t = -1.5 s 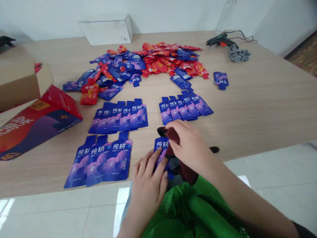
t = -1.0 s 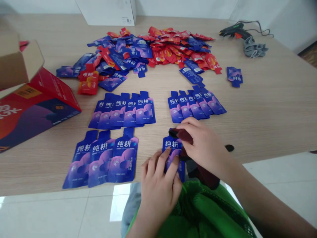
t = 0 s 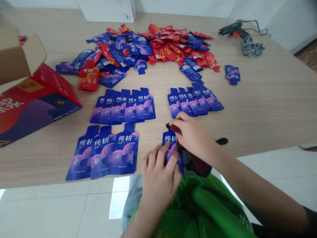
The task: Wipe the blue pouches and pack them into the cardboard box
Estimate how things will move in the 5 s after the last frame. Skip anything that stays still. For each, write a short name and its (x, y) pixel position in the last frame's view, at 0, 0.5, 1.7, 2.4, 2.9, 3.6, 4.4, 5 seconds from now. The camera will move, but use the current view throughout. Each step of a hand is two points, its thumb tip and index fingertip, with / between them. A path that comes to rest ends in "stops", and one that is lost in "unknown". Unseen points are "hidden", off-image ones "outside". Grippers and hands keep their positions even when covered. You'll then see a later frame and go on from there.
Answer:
dark maroon cloth: (196, 161) (203, 173) (199, 177) (227, 176) (214, 166) (211, 170) (224, 163) (238, 167)
blue pouch: (172, 148) (172, 144) (173, 146) (179, 145) (184, 139) (181, 138) (187, 136) (183, 153)
left hand: (174, 165)/(177, 152) (175, 160)/(173, 144) (167, 154)/(172, 143) (184, 152)/(170, 137) (177, 155)/(177, 139) (178, 155)/(183, 141) (180, 153)/(182, 138) (167, 131)/(170, 132)
right hand: (176, 128)/(170, 127) (184, 139)/(175, 136) (184, 156)/(172, 142) (203, 149)/(191, 147) (202, 142)/(191, 137) (191, 140)/(183, 138) (209, 132)/(199, 128) (228, 139)/(219, 132)

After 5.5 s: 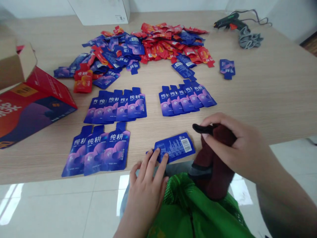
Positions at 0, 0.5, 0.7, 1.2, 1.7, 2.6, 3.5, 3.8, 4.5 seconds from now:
dark maroon cloth: (214, 162) (195, 163) (192, 163) (197, 165) (201, 165) (203, 191) (225, 157) (248, 121) (247, 110)
blue pouch: (173, 148) (171, 143) (171, 144) (174, 142) (174, 141) (169, 144) (174, 152) (170, 147) (140, 154)
left hand: (164, 174)/(168, 157) (163, 164)/(168, 150) (164, 164)/(168, 150) (160, 165)/(162, 151) (162, 166)/(162, 151) (172, 157)/(159, 138) (188, 182)/(169, 148) (159, 165)/(164, 144) (128, 175)/(137, 165)
right hand: (208, 134)/(202, 129) (185, 142)/(176, 137) (181, 143)/(171, 136) (186, 142)/(177, 135) (189, 145)/(181, 141) (189, 167)/(175, 163) (223, 131)/(212, 124) (251, 97)/(247, 94) (134, 159)/(133, 134)

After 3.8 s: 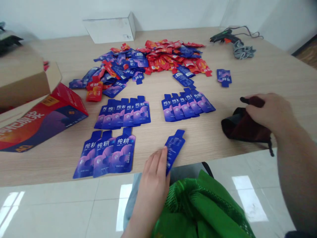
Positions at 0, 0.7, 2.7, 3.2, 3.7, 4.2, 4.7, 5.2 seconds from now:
dark maroon cloth: (247, 124) (245, 114) (245, 114) (245, 114) (245, 114) (245, 114) (237, 120) (204, 152)
blue pouch: (173, 151) (144, 157) hidden hidden (134, 152) stops
blue pouch: (138, 77) (138, 77) hidden (140, 71) (171, 136) (163, 152) (166, 150) (166, 149)
left hand: (163, 167)/(167, 147) (135, 174)/(142, 166) unknown
right hand: (247, 102)/(244, 99) (140, 160)/(139, 137) unknown

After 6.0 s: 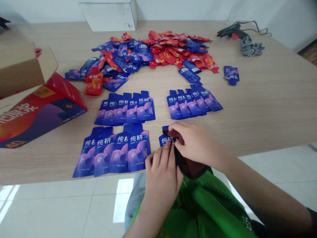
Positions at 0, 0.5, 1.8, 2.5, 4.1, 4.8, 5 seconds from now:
dark maroon cloth: (191, 162) (203, 161) (195, 167) (203, 171) (264, 186) (213, 166) (192, 170)
blue pouch: (167, 143) (174, 145) (174, 142) (178, 145) (179, 139) stops
left hand: (174, 164)/(173, 145) (178, 157)/(173, 139) (176, 153)/(167, 135) (188, 159)/(168, 136) (168, 138)/(161, 131) (175, 148)/(165, 134) (172, 148)/(163, 134)
right hand: (179, 138)/(169, 134) (191, 139)/(182, 128) (185, 140)/(173, 135) (184, 147)/(177, 147) (255, 163)/(240, 155) (207, 146)/(194, 139) (180, 144)/(170, 141)

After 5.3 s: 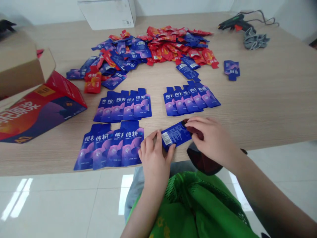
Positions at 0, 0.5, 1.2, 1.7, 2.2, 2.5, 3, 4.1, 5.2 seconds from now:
dark maroon cloth: (204, 155) (209, 156) (210, 149) (256, 128) (250, 109) stops
blue pouch: (176, 134) (176, 134) (179, 134) (181, 133) (172, 140) (169, 156) (147, 144) stops
blue pouch: (187, 71) (187, 71) (187, 71) (187, 71) (187, 71) (187, 71) (187, 71) (187, 71) (202, 141)
left hand: (170, 143)/(160, 131) (171, 145)/(160, 132) (171, 147)/(161, 132) (173, 146)/(161, 133) (155, 150)/(161, 169) (149, 167)/(159, 187) (133, 155)/(138, 159) (180, 103)/(181, 94) unknown
right hand: (195, 131)/(185, 126) (195, 133)/(186, 133) (202, 129)/(192, 125) (251, 110)/(242, 105) (234, 112)/(227, 106) (169, 158)/(165, 144) (146, 146)/(150, 128) (188, 95)/(186, 85) (204, 126)/(198, 137)

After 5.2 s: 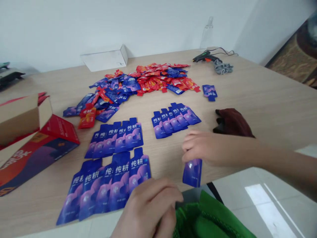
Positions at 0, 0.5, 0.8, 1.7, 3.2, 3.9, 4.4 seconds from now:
dark maroon cloth: (233, 124) (233, 124) (230, 129) (207, 172) (244, 198) (225, 189) (237, 201)
blue pouch: (193, 169) (190, 168) (190, 168) (188, 166) (191, 161) (190, 161) (187, 158)
right hand: (192, 152)/(189, 164) (215, 118)/(220, 102) (221, 118)/(220, 111) (189, 151)/(178, 145) (212, 168)/(196, 160) (199, 163)/(191, 162) (203, 177)/(197, 182)

